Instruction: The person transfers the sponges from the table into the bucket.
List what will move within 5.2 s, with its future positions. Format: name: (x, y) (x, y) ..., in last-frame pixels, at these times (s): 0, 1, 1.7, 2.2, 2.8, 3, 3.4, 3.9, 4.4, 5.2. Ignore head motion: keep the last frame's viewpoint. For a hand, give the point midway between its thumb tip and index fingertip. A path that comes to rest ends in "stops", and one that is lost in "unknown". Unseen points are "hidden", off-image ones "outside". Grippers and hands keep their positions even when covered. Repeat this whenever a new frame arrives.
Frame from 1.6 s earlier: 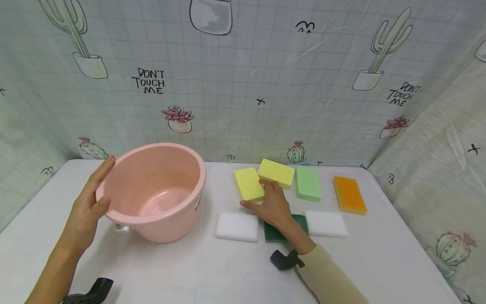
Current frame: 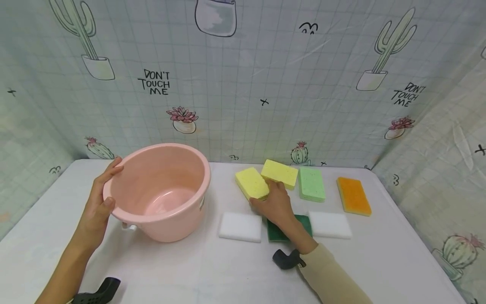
yellow sponge: (252, 183) (243, 152) (198, 148) (162, 170) (152, 177) (151, 176) (153, 177) (154, 177) (163, 203) (163, 203)
right hand: (257, 190) (252, 161) (211, 154) (177, 173) (168, 181) (164, 178) (169, 179) (168, 178) (168, 170) (228, 173)

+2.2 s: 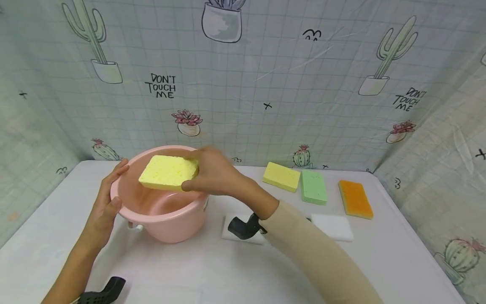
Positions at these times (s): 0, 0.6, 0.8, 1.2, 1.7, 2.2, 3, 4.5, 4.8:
yellow sponge: (169, 173) (158, 180) (157, 179) (159, 179) (160, 179) (168, 206) stops
right hand: (183, 176) (174, 183) (170, 181) (174, 182) (174, 181) (173, 173) (233, 176) (285, 177) (287, 178)

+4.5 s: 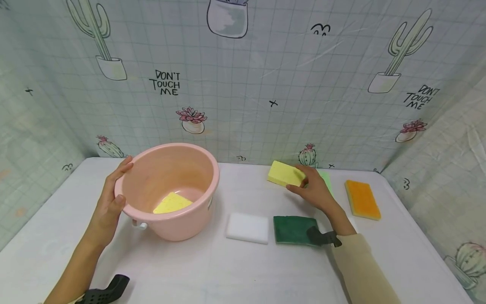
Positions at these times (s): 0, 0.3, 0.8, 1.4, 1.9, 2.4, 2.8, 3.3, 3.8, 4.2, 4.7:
yellow sponge: (286, 175) (286, 175) (284, 177) (286, 178) (284, 174) (280, 169) (278, 163) (270, 154) (246, 145) (217, 149) (181, 164)
right hand: (290, 176) (292, 177) (294, 181) (296, 181) (294, 178) (291, 174) (290, 168) (282, 160) (260, 153) (232, 156) (198, 167)

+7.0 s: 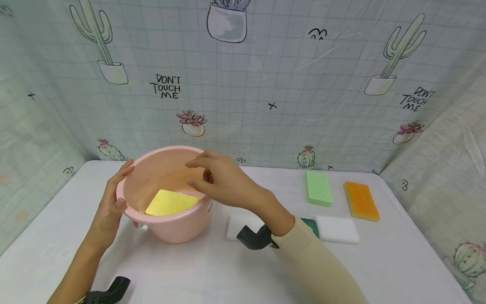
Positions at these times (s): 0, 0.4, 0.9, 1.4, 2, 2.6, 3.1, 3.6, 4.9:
dark green scouring sponge: (309, 228) (309, 228) (309, 228) (309, 228) (309, 228) (309, 228) (296, 234) (299, 229) (278, 185)
right hand: (186, 175) (223, 173) (258, 189) (291, 211) (305, 227) (307, 234) (308, 235) (312, 230) (293, 189)

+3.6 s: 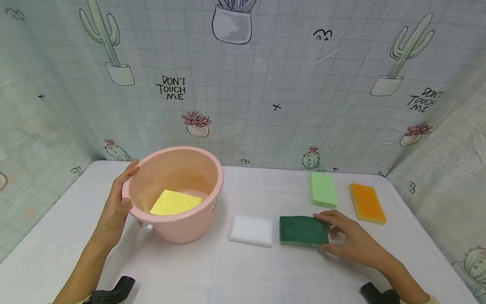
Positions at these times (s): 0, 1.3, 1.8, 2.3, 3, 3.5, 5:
dark green scouring sponge: (304, 231) (283, 185) (263, 170) (231, 160) (183, 167) (171, 180) (180, 197)
right hand: (317, 232) (298, 190) (279, 175) (247, 166) (200, 171) (182, 180) (188, 177)

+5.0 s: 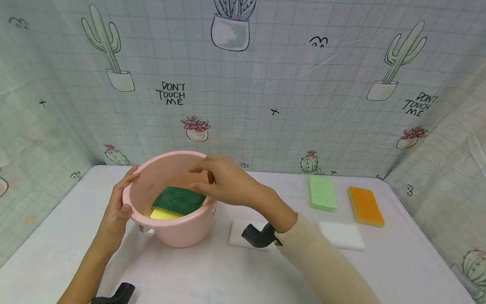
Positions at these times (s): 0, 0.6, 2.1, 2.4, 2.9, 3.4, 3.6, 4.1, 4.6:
right hand: (188, 181) (225, 182) (310, 190) (321, 189) (325, 192) (322, 197) (323, 198) (325, 198) (321, 195)

